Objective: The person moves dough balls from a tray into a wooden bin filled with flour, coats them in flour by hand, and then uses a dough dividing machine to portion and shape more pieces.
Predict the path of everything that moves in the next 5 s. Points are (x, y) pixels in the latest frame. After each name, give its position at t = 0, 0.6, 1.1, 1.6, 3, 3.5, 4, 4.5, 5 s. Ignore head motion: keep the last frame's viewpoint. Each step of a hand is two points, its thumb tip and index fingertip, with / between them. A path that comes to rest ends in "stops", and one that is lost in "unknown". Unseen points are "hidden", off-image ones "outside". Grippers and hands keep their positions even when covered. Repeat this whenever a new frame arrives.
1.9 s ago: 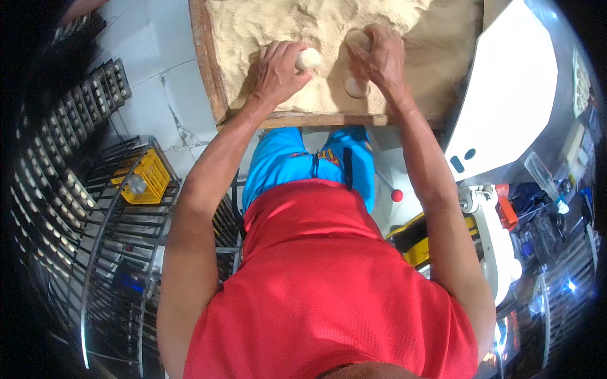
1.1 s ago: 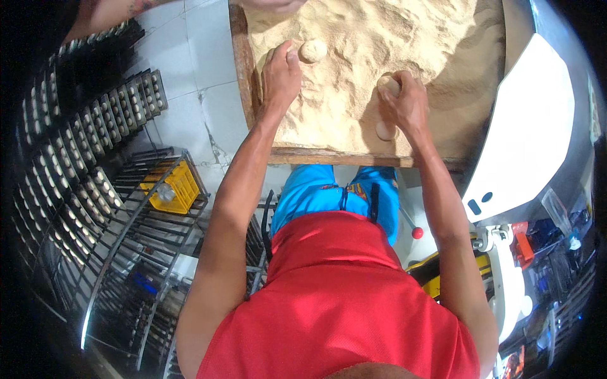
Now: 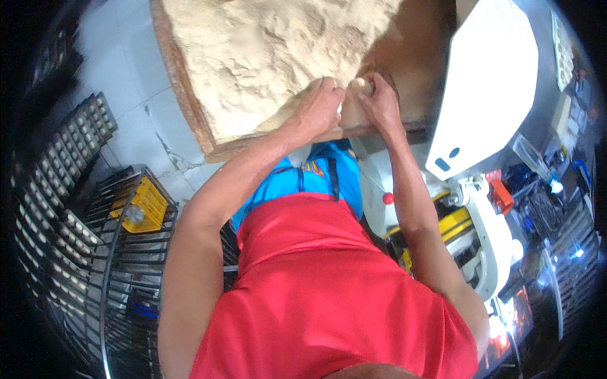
round dough ball: (360, 87) (364, 30) outside hidden hidden hidden hidden hidden hidden
round dough ball: (337, 107) (312, 34) outside hidden hidden hidden hidden hidden hidden
empty white plastic divider plate: (488, 85) (488, 85) (488, 85) (488, 85) (516, 41) (531, 17) hidden (547, 26) (547, 26)
left hand: (337, 112)/(341, 97) (292, 48)/(290, 16) outside (335, 35)/(357, 43) (306, 64)/(302, 54) (318, 67)/(314, 56) (362, 121)/(376, 95) unknown
right hand: (359, 90)/(366, 78) (351, 40)/(348, 18) outside (349, 71)/(349, 48) (470, 76)/(494, 69) (489, 7)/(501, 11) (499, 11)/(506, 14) (457, 123)/(484, 124) (452, 123)/(486, 121)

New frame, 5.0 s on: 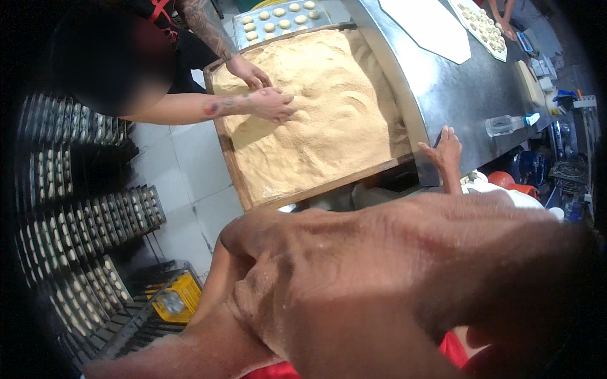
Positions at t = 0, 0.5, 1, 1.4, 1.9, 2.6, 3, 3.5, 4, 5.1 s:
left hand: outside/(477, 377) outside unknown
right hand: (422, 144)/(446, 126) (414, 150)/(438, 129) (417, 155)/(441, 134) (418, 141)/(435, 127) (414, 157)/(438, 138) (416, 146)/(439, 129) stops

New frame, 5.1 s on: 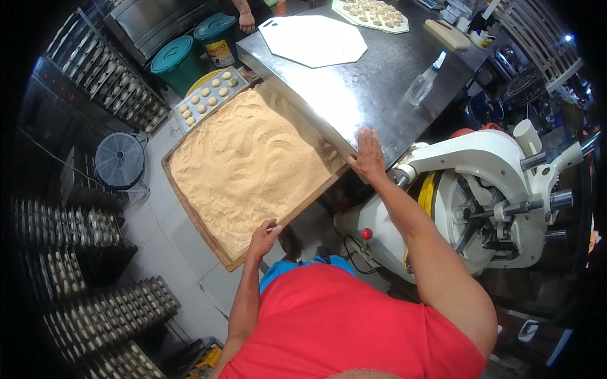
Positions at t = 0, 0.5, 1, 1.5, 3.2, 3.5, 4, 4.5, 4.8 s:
white divider plate with dough pieces: (372, 13) (372, 13) (372, 13) (372, 13) (372, 13) (372, 13) (372, 13) (336, 67) (342, 76)
left hand: (280, 227)/(274, 220) (280, 227)/(275, 220) (280, 225)/(275, 218) (282, 223)/(276, 217) (281, 223)/(276, 217) (281, 220)/(277, 215) (263, 164)/(261, 161) (282, 49)/(288, 42) (290, 44)/(294, 38)
right hand: (351, 156)/(363, 130) (350, 157)/(362, 130) (350, 156)/(362, 130) (351, 157)/(363, 130) (351, 157)/(364, 130) (351, 156)/(363, 130) (352, 157)/(364, 133) (354, 166)/(365, 135) (355, 169)/(367, 138)

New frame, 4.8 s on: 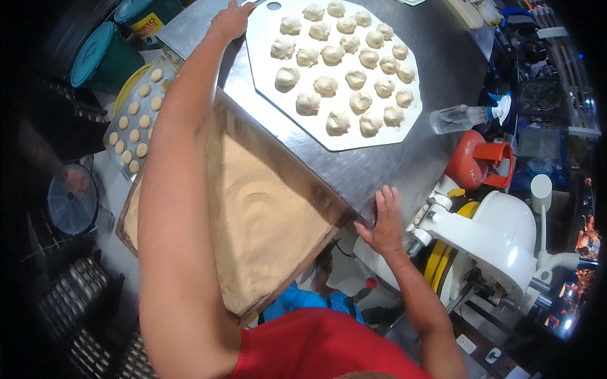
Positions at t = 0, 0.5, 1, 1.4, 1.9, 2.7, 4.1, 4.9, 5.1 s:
white divider plate with dough pieces: (335, 72) (339, 138) (341, 205) (345, 258) (352, 306) (381, 271) (394, 247) (392, 247) (388, 245)
left hand: (243, 17)/(250, 5) (245, 172)/(252, 163) (328, 248)/(330, 244) (214, 205)/(226, 194) (259, 277)/(275, 265) (338, 233)/(341, 231) (370, 208)/(365, 211) (372, 210)/(368, 213) (375, 205)/(367, 207)
right hand: (360, 224)/(379, 193) (358, 218)/(378, 189) (343, 222)/(326, 218) (371, 259)/(362, 257) (385, 313)/(376, 316) (383, 310)/(376, 307) (394, 270)/(391, 264) (386, 270)/(389, 266) (392, 269)/(388, 267)

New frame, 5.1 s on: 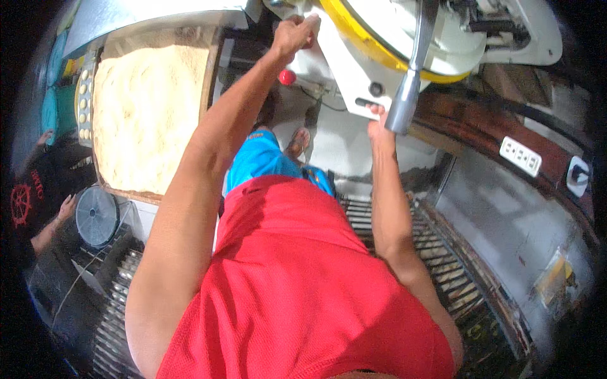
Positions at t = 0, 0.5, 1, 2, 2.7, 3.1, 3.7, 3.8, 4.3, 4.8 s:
white divider plate with dough pieces: (365, 62) (360, 67) (372, 75) stops
long chrome press lever: hidden hidden hidden hidden hidden (558, 283) (464, 147) (457, 146) (462, 141) (509, 168)
short metal cutting lever with grey grip: (411, 83) (411, 83) (411, 83) (411, 83) (410, 69) (432, 81) (426, 86) stops
lever with red ball knob: (286, 77) (286, 77) (286, 77) (286, 77) (286, 77) (286, 77) (286, 77) (286, 77) (289, 72) (250, 73)

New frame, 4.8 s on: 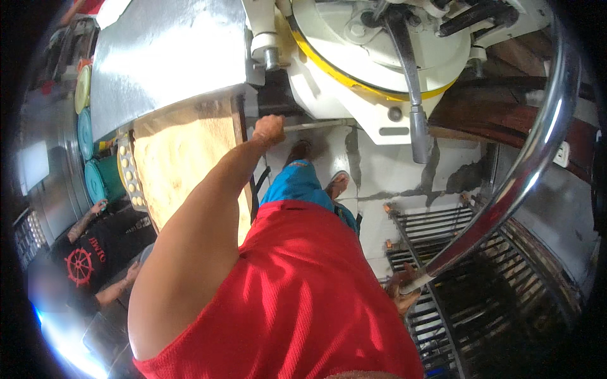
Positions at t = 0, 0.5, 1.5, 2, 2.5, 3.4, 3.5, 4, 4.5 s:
long chrome press lever: (541, 152) (537, 209) (524, 234) (522, 237) (519, 241) (522, 245) (522, 245) (520, 251) (519, 254)

